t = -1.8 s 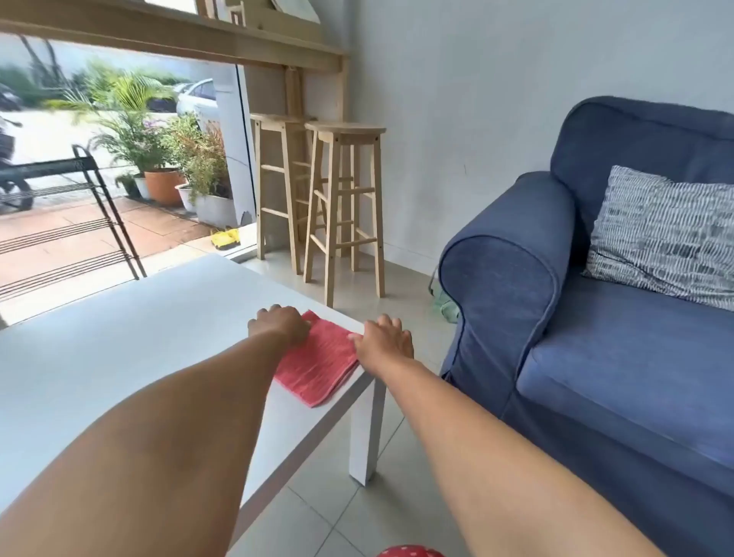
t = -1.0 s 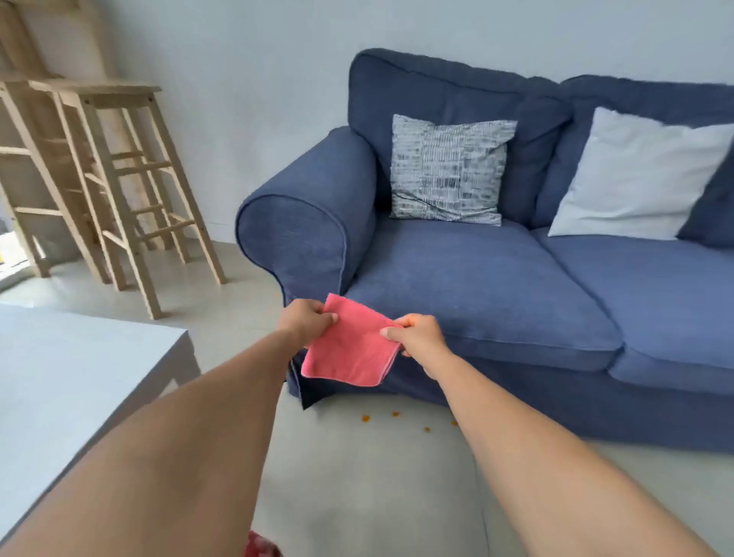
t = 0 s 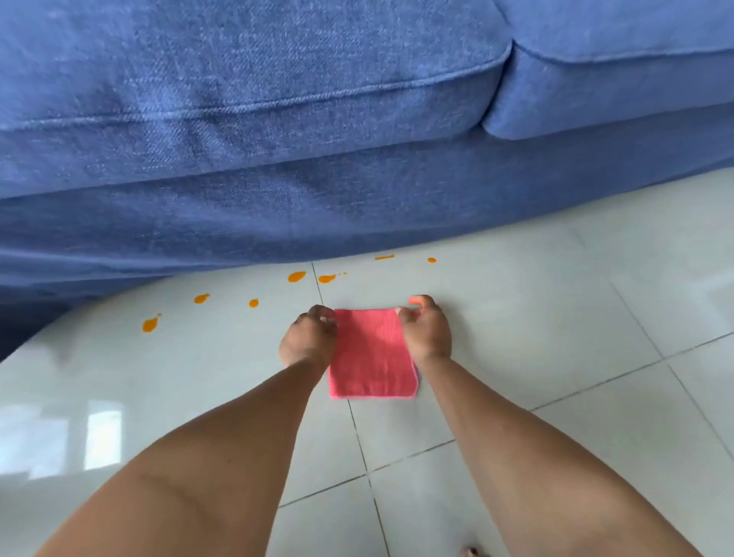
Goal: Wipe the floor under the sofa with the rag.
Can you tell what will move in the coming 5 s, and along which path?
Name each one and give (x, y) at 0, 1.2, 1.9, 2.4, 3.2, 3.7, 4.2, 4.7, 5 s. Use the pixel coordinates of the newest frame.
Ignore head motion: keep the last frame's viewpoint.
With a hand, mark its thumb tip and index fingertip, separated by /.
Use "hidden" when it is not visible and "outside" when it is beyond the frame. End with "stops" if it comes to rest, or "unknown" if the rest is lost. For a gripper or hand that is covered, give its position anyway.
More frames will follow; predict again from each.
pink-red rag: (373, 353) (384, 291) (420, 301) (388, 312) (396, 280) (301, 315) (273, 331) (264, 332) (336, 300)
left hand: (329, 323)/(332, 317) (320, 326)/(314, 297) (317, 328)/(313, 298) (313, 331)/(309, 299) (246, 344)/(224, 317) (203, 364)/(188, 336) stops
right hand: (401, 311)/(406, 307) (359, 306)/(356, 278) (396, 319)/(391, 290) (367, 336)/(360, 306) (359, 279)/(371, 255) (282, 344)/(268, 315) (249, 366)/(236, 336) (235, 364)/(229, 332) (305, 318)/(307, 286)

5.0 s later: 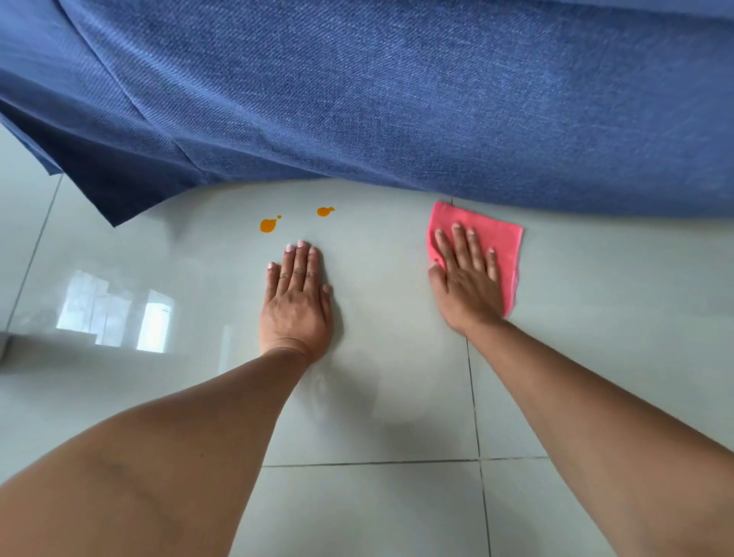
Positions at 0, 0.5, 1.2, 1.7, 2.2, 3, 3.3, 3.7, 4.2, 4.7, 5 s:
pink-red rag: (475, 255) (441, 260) (272, 258) (261, 255) (299, 220) (364, 283) (466, 230) (467, 280) (454, 292) (529, 262) (654, 279)
left hand: (320, 284)/(308, 249) (229, 261)/(203, 225) (190, 265)/(167, 237) (188, 264)/(166, 235) (188, 267)/(168, 237) (272, 246)/(255, 213) (335, 255)/(318, 222) (336, 257)/(318, 225) (341, 257)/(325, 222) (465, 253)/(455, 218) (469, 258)/(454, 221)
right hand: (438, 265)/(444, 230) (408, 274)/(407, 239) (248, 298)/(230, 269) (231, 291)/(217, 257) (259, 242)/(256, 206) (344, 328)/(322, 292) (428, 228)/(433, 196) (446, 312)/(431, 273) (429, 329)/(414, 292) (495, 285)/(487, 249) (609, 271)/(623, 245)

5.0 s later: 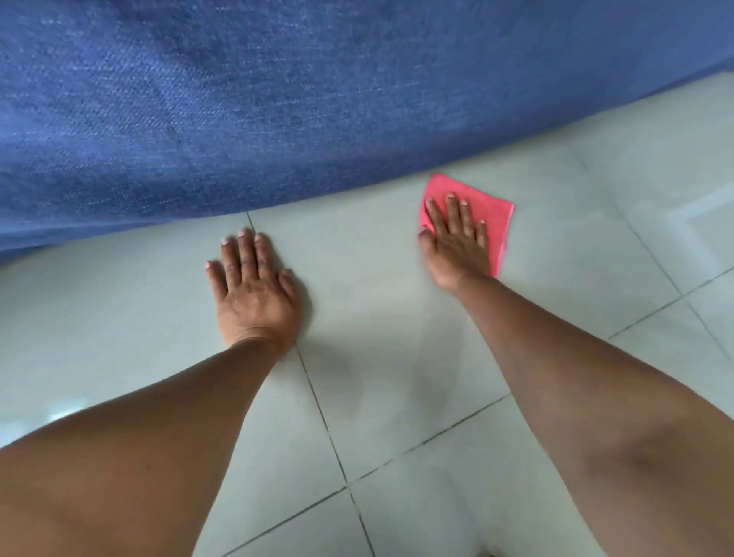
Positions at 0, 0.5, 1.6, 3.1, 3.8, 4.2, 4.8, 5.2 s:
pink-red rag: (467, 224) (475, 256) (435, 238) (396, 228) (318, 249) (348, 259) (280, 269) (232, 324)
left hand: (281, 272)/(253, 237) (309, 240)/(285, 201) (355, 248)/(328, 213) (244, 296)/(227, 257) (235, 297)/(223, 256) (133, 350)/(105, 315) (115, 357)/(97, 315) outside
right hand: (428, 231)/(433, 200) (447, 275)/(439, 241) (415, 272)/(398, 238) (357, 236)/(365, 197) (282, 263)/(282, 222) (316, 276)/(313, 234) (241, 289)/(243, 242) (222, 363)/(189, 322)

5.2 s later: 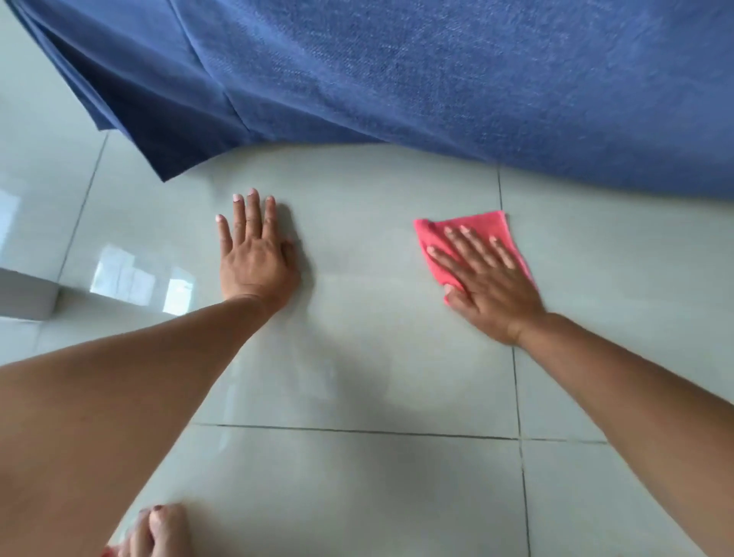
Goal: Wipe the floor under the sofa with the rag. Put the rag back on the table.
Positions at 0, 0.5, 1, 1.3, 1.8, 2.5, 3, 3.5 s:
pink-red rag: (474, 260) (360, 282) (320, 191) (379, 218) (269, 246) (188, 311) hidden hidden
left hand: (282, 237)/(261, 197) (255, 238)/(240, 203) (250, 236)/(237, 200) (226, 249)/(202, 216) (207, 247)/(189, 210) (3, 90)/(170, 242) unknown
right hand: (449, 288)/(437, 242) (346, 324)/(321, 280) (287, 216)/(282, 174) (356, 251)/(343, 208) (244, 282)/(222, 241) (226, 207)/(151, 221) unknown

